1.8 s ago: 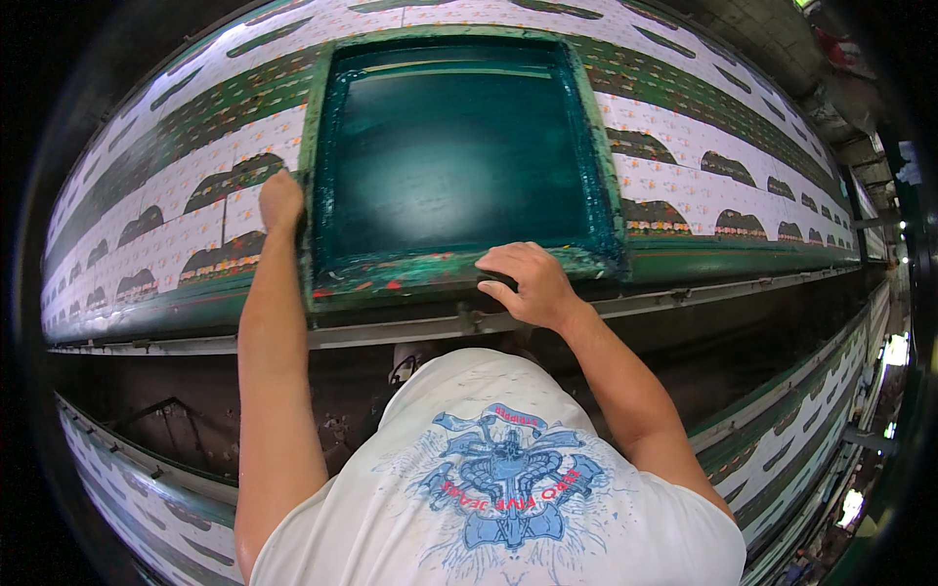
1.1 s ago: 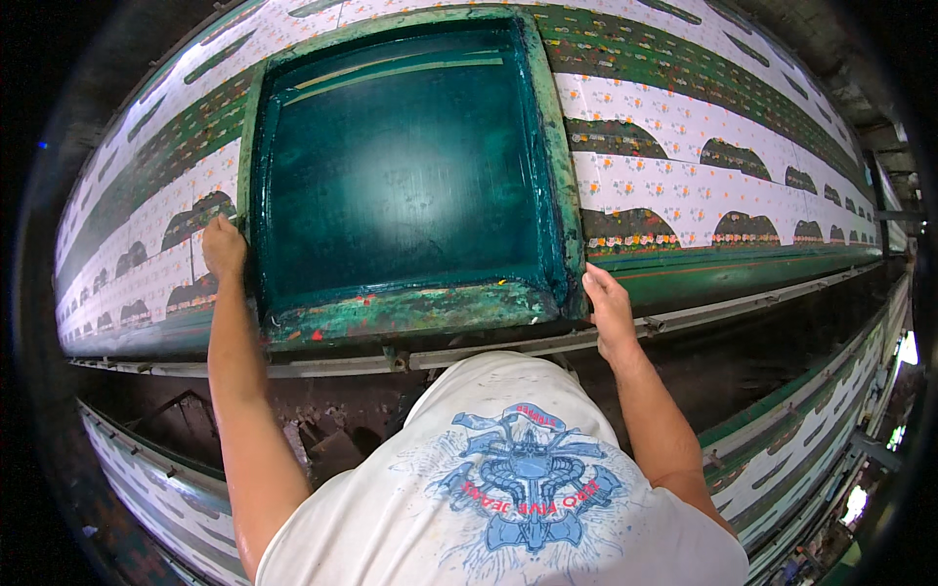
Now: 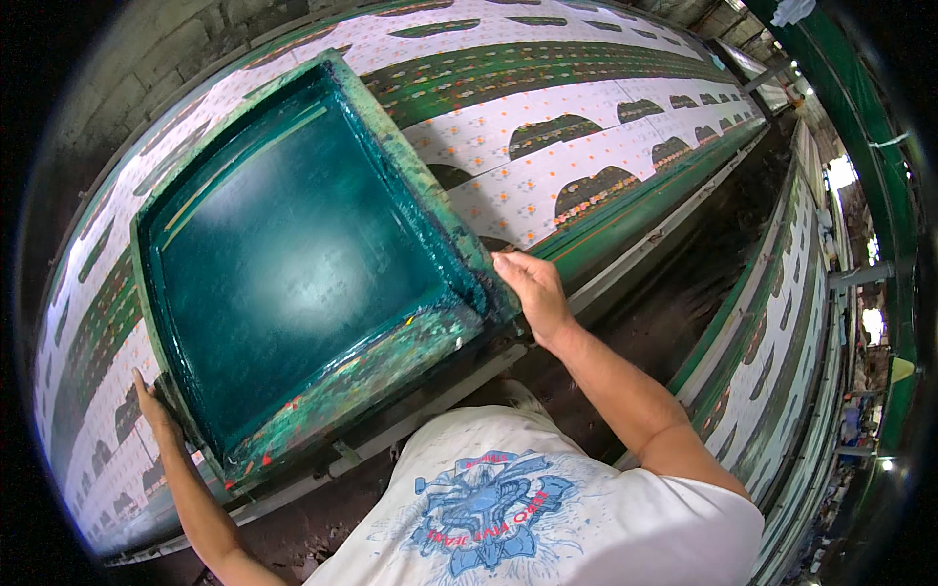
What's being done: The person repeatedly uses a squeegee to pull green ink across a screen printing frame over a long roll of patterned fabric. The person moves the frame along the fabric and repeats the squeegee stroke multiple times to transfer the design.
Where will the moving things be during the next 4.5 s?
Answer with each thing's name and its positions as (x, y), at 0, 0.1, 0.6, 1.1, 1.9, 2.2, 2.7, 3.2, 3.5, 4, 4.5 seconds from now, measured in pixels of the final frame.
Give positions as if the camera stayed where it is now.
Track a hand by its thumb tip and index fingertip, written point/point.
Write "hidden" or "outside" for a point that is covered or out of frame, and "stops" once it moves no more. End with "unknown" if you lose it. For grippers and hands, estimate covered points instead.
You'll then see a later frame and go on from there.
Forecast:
green screen printing frame: (300, 264) (332, 242) (524, 154) (570, 137) (553, 148) (562, 140) (570, 143) (564, 144) (557, 145) stops
long paint-stained squeegee: (359, 384) (391, 357) (571, 246) (618, 226) (628, 218) (617, 210) (617, 219) (558, 133) (526, 90) (519, 78) (537, 99)
left hand: (134, 370)/(165, 376) (142, 344)/(182, 352) (294, 224)/(337, 237) (411, 190)/(426, 206) (436, 178)/(446, 212) (452, 164)/(456, 204) (459, 161)/(459, 183) (455, 172)/(457, 193) (448, 185)/(451, 205) (446, 190)/(435, 209) (448, 183)/(438, 199)
right hand: (496, 261)/(483, 267) (532, 231)/(521, 239) (641, 172)/(636, 181) (666, 171)/(662, 178) (648, 224)/(637, 211) (631, 205)/(616, 202) (638, 212)/(618, 205) (574, 129)/(555, 125) (537, 87)/(520, 84) (534, 72)/(516, 71) (546, 94)/(534, 95)

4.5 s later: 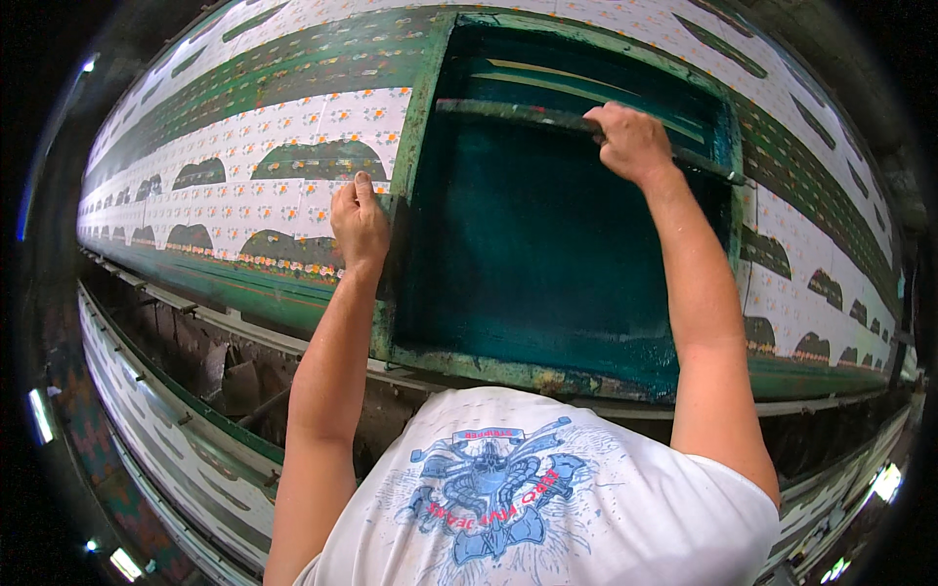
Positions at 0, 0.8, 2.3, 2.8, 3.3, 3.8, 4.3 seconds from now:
green screen printing frame: (569, 202) (582, 208) (597, 213) (634, 223) (783, 263) (814, 285) (817, 287)
long paint-stained squeegee: (592, 127) (553, 344) (563, 360) (580, 354) (753, 358) (793, 376) (794, 376)
left hand: (359, 175)/(367, 182) (385, 165)/(388, 159) (342, 164)/(342, 211) (323, 146)/(339, 175) (595, 130)/(605, 179) (748, 240)/(716, 243) (758, 252)/(716, 241)
right hand: (610, 129)/(592, 121) (555, 355)/(554, 334) (702, 365)/(700, 353) (747, 371)/(739, 353) (826, 353)/(818, 344) (838, 365)/(831, 362) (838, 362)/(830, 363)

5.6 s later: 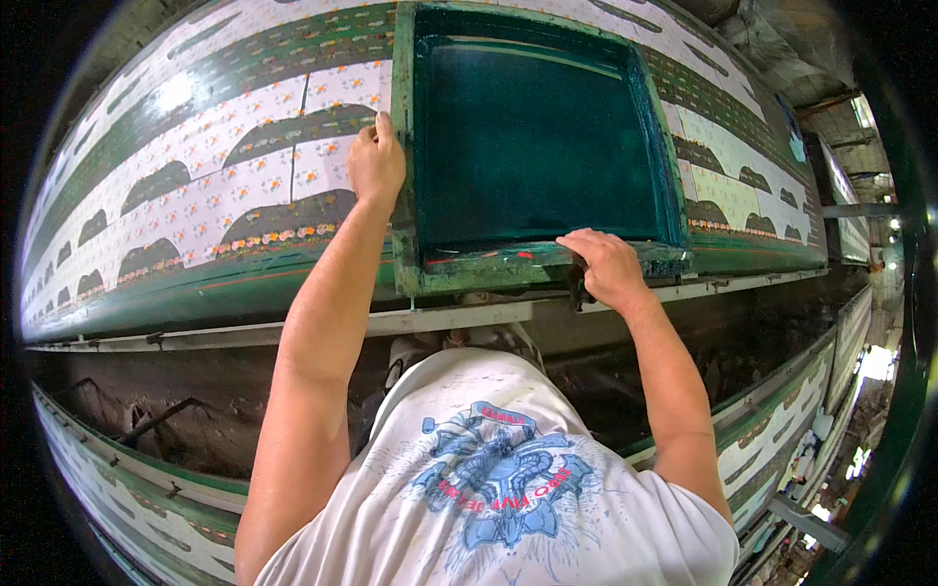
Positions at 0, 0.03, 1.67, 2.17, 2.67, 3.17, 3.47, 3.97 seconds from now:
green screen printing frame: (535, 144) (536, 143) (601, 55) (541, 130) (540, 140) (544, 141) (536, 144) (580, 137)
long paint-stained squeegee: (560, 259) (560, 258) (543, 46) (544, 72) (559, 177) (571, 246) (592, 249) (568, 256)
left hand: (383, 111)/(380, 129) (384, 113)/(381, 130) (480, 82)/(459, 46) (362, 132)/(364, 159) (369, 121)/(368, 142) (366, 116)/(362, 133) (348, 121)/(340, 141) (322, 135)/(312, 155)
right hand: (591, 255)/(565, 236) (590, 258)/(564, 239) (555, 51)/(536, 43) (556, 77)/(540, 72) (579, 181)/(562, 172) (564, 260)/(566, 230) (609, 269)/(604, 248) (682, 198)/(679, 177)

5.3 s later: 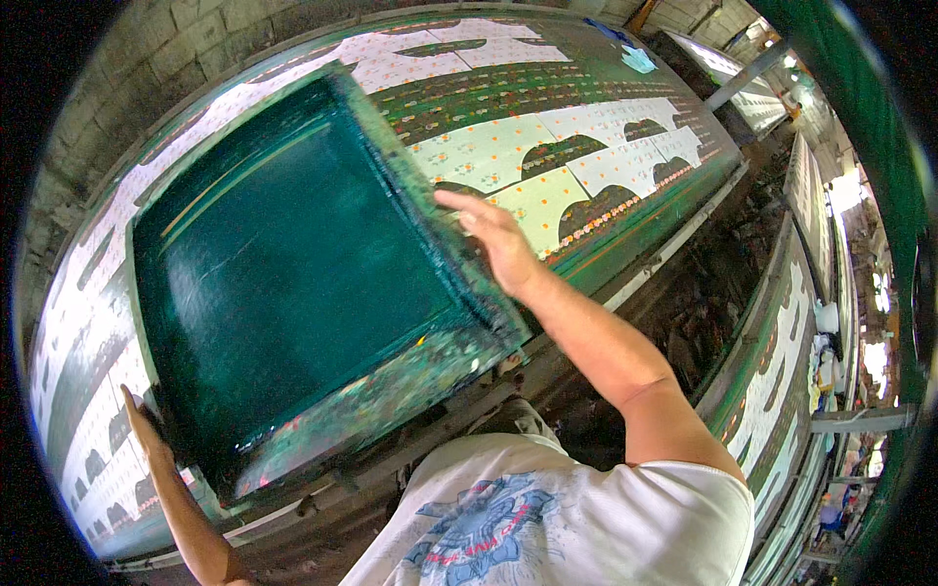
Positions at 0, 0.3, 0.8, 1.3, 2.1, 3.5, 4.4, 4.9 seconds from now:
green screen printing frame: (305, 286) (436, 206) (559, 164) (582, 156) (563, 167) (561, 167) (561, 161) (562, 171)
long paint-stained squeegee: (369, 406) (490, 310) (614, 254) (633, 239) (617, 233) (528, 125) (510, 102) (552, 152)
left hand: (123, 387)/(156, 392) (175, 307)/(220, 319) (365, 229)/(384, 250) (417, 215)/(431, 242) (444, 199)/(444, 239) (445, 215)/(427, 227) (447, 216)/(431, 235) (442, 206)/(429, 224)
right hand: (460, 217)/(435, 200) (577, 153)/(547, 149) (654, 150)/(633, 145) (664, 149)/(643, 143) (638, 234)/(623, 227) (536, 125)/(518, 121) (517, 100)/(503, 99) (562, 148)/(547, 147)

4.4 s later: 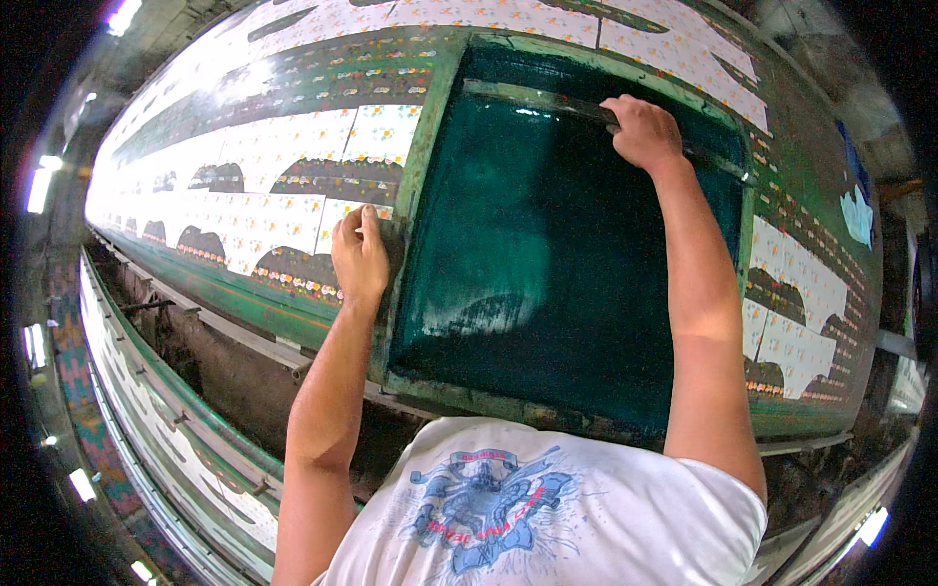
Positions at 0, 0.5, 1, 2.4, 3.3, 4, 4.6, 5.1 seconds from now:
green screen printing frame: (572, 237) (572, 244) (578, 240) (595, 246) (790, 322) (832, 339) (828, 337) (823, 328)
long paint-stained squeegee: (608, 117) (590, 216) (553, 371) (556, 373) (745, 403) (796, 414) (795, 409) (810, 408)
left hand: (367, 207)/(364, 211) (377, 193)/(376, 199) (383, 192)/(386, 185) (348, 184)/(345, 204) (569, 177)/(579, 212) (779, 303)/(760, 303) (774, 294)/(750, 291) (784, 299)/(759, 312)
right hand: (618, 120)/(603, 108) (606, 222)/(591, 206) (564, 381)/(555, 357) (696, 392)/(690, 384) (832, 401)/(815, 414) (844, 398)/(836, 395) (838, 402)/(837, 396) (816, 417)/(815, 406)

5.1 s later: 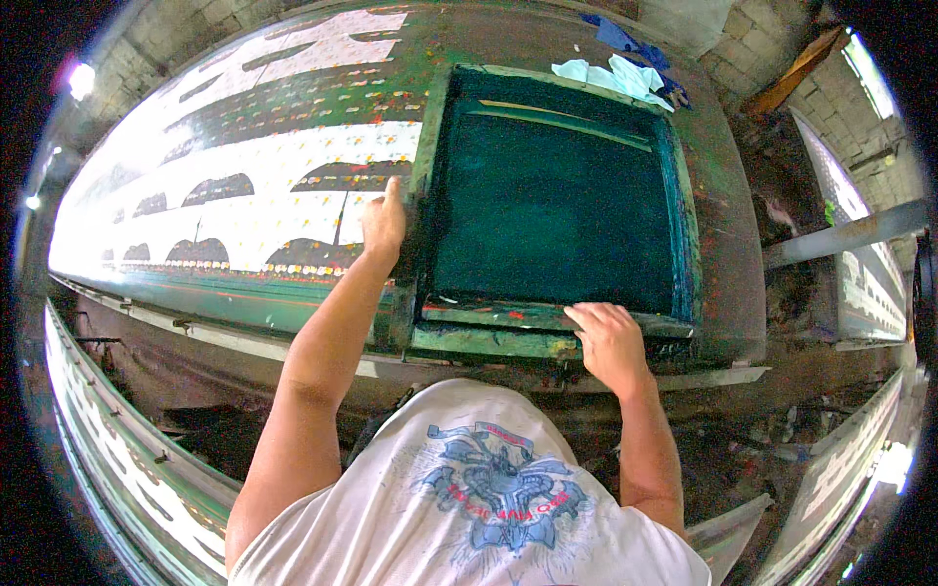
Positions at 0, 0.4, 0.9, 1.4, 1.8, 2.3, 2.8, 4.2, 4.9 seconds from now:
green screen printing frame: (557, 208) (541, 214) (544, 207) (544, 210) (542, 210) (538, 213) (546, 213) (568, 222) (624, 233)
long paint-stained squeegee: (557, 318) (550, 329) (555, 238) (557, 140) (555, 122) (549, 116) (551, 221) (556, 339) (578, 323)
left hand: (394, 179)/(398, 213) (410, 179)/(410, 191) (397, 182)/(400, 196) (377, 193)/(383, 211) (376, 193)/(379, 213) (376, 195)/(380, 212) (386, 191)/(389, 202) (369, 175)/(353, 205) (397, 144)/(393, 145)
right hand: (585, 332)/(570, 314) (582, 333)/(561, 314) (575, 246)/(553, 223) (569, 144)/(551, 129) (574, 129)/(556, 116) (560, 121)/(546, 108) (568, 221)/(552, 212) (697, 324)/(687, 319) (763, 318)/(741, 317)

